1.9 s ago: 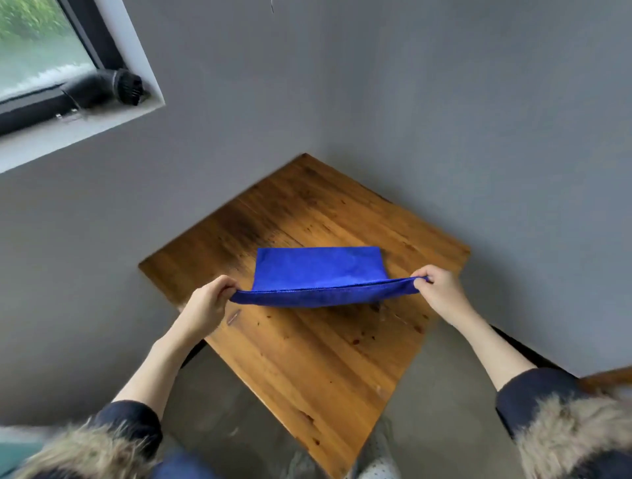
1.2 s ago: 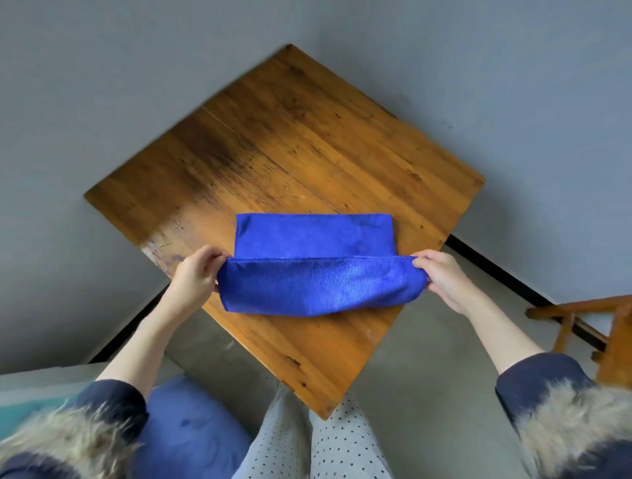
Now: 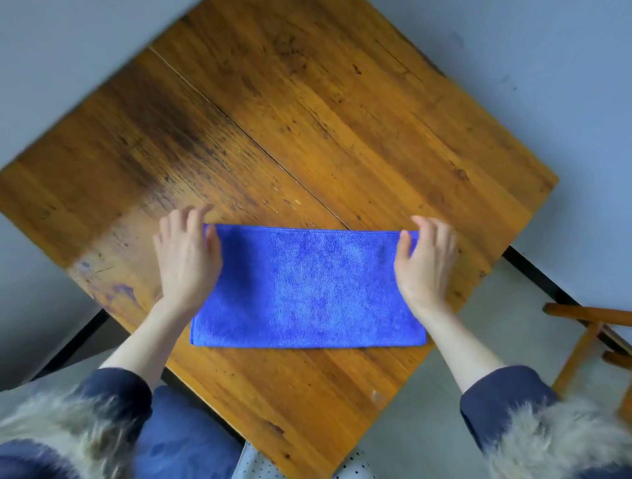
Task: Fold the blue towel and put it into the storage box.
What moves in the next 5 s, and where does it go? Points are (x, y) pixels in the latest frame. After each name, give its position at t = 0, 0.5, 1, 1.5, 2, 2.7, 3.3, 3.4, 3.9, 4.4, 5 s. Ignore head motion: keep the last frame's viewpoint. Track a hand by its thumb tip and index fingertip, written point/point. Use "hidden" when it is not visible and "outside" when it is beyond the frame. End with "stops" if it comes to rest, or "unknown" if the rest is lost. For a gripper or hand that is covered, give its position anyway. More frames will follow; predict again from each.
blue towel: (310, 287) (305, 302) (293, 322) (255, 364) (255, 364) (273, 323) (360, 301) (362, 302) (369, 291) (368, 282) (365, 278)
left hand: (207, 230)/(207, 208) (288, 272)/(288, 242) (248, 296)/(246, 263) (232, 335)/(231, 303) (187, 301)/(180, 300) (195, 280)/(189, 275) (362, 298)/(363, 270) (372, 315)/(374, 287) (391, 331)/(396, 307) (391, 341)/(409, 328) (361, 263)/(358, 223)
right hand: (407, 233)/(414, 220) (352, 281)/(360, 248) (370, 292)/(382, 264) (276, 365)/(276, 329) (247, 330)/(254, 292) (284, 322)/(287, 282) (426, 287)/(405, 280) (425, 281)/(405, 276) (398, 263)/(398, 261) (411, 262)/(412, 257) (383, 261)/(396, 232)

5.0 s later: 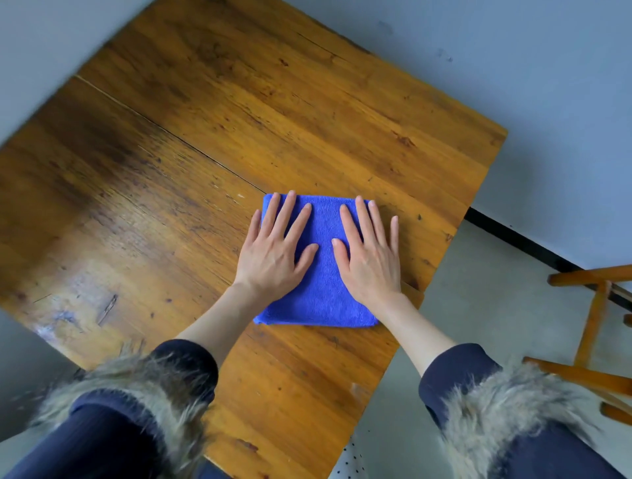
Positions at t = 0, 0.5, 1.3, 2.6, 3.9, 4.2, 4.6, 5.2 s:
blue towel: (320, 261) (316, 261) (314, 272) outside outside outside outside outside
left hand: (313, 245)/(304, 206) (294, 293)/(294, 259) (277, 281)/(264, 250) outside outside outside outside outside
right hand: (338, 240)/(346, 209) (332, 289)/(336, 257) (353, 259)/(357, 266) outside outside outside outside outside

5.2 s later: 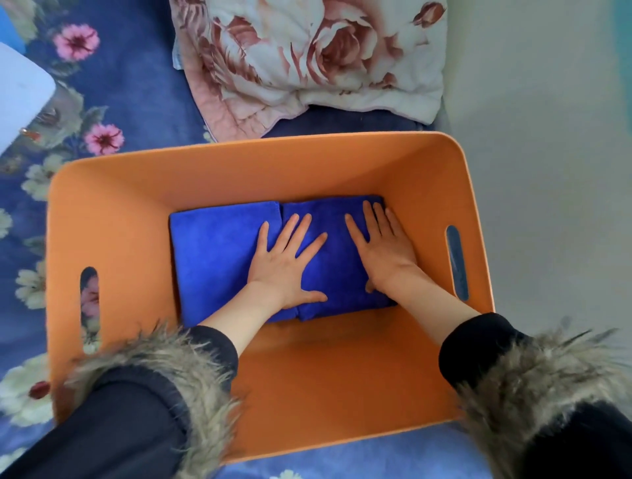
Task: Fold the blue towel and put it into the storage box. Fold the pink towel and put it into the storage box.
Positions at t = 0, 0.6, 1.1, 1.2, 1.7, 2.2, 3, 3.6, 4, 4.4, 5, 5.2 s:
blue towel: (338, 259) (329, 275) (329, 275) (329, 275) hidden hidden hidden hidden hidden hidden hidden hidden
left hand: (329, 293)/(324, 228) (317, 342)/(317, 267) unknown
right hand: (364, 283)/(350, 207) (404, 357)/(433, 285) unknown

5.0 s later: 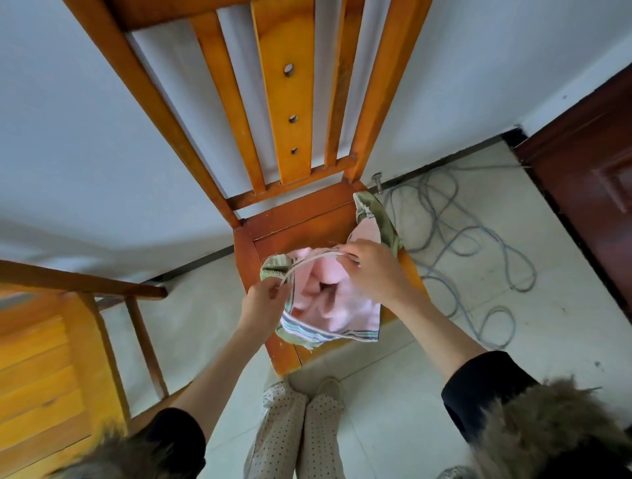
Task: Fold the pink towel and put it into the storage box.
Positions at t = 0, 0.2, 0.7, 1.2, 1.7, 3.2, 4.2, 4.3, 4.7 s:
pink towel with striped edges: (331, 291) (342, 293) (610, 191) hidden hidden hidden hidden hidden hidden
left hand: (287, 283)/(289, 296) (307, 277)/(310, 292) unknown
right hand: (341, 254)/(339, 260) (367, 247)/(358, 244) unknown

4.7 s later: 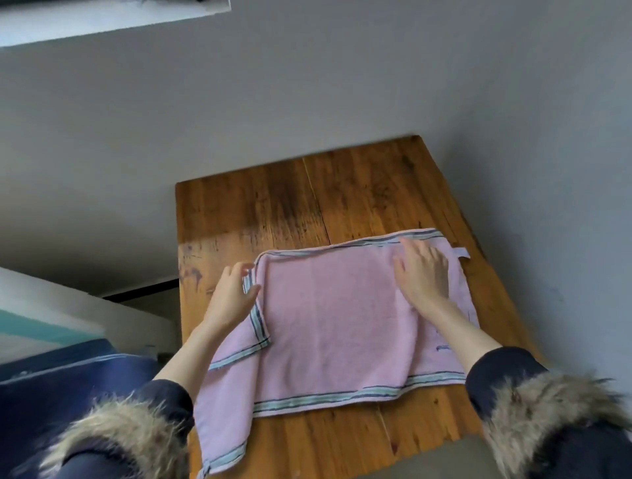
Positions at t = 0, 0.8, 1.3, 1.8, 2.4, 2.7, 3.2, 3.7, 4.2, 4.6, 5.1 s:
pink towel with striped edges: (338, 324) (327, 322) (317, 321) (316, 317) (314, 317) (307, 320) (340, 329) (373, 320) (372, 314) (372, 313) (377, 314)
left hand: (255, 287)/(251, 270) (184, 299)/(186, 308) (189, 278)/(185, 262) (218, 269)/(215, 249) (264, 323)/(269, 295) (347, 353)/(352, 331) (424, 373)/(432, 345) (452, 355)/(463, 328) stops
right hand: (400, 254)/(404, 238) (285, 334)/(301, 308) (284, 332)/(301, 306) (283, 329)/(301, 305) (293, 332)/(301, 308) (415, 348)/(425, 331) (489, 374)/(492, 349) (517, 334)/(532, 328) (497, 263)/(493, 277) (483, 264)/(484, 283) (511, 274)/(526, 258)

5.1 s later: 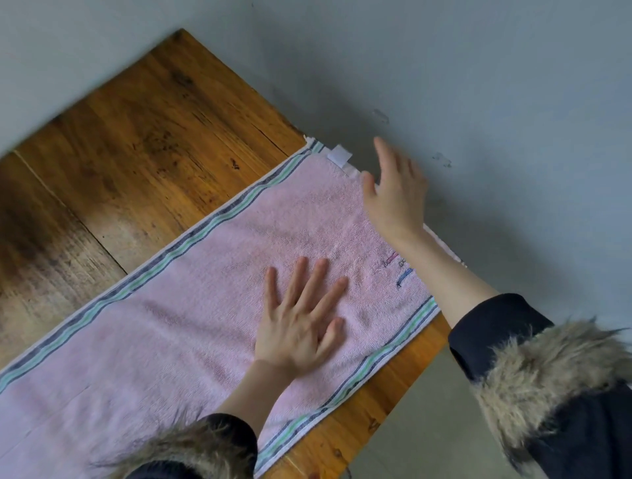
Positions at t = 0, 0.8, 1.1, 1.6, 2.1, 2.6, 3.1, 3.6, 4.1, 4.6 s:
pink towel with striped edges: (222, 326) (227, 326) (238, 330) (314, 340) (385, 319) outside outside (220, 418) (236, 394) (223, 405)
left hand: (339, 317)/(342, 275) (338, 316)/(342, 278) (322, 289)/(335, 261) (374, 202)/(373, 198) (351, 65)/(336, 68) (137, 77)/(173, 76) outside (28, 460)/(37, 474) (64, 451)/(77, 447) (50, 477)/(70, 455)
right hand: (370, 170)/(379, 138) (424, 237)/(440, 224) (438, 248)/(430, 236) (495, 235)/(478, 228) outside/(623, 107) outside/(618, 221) outside outside outside outside

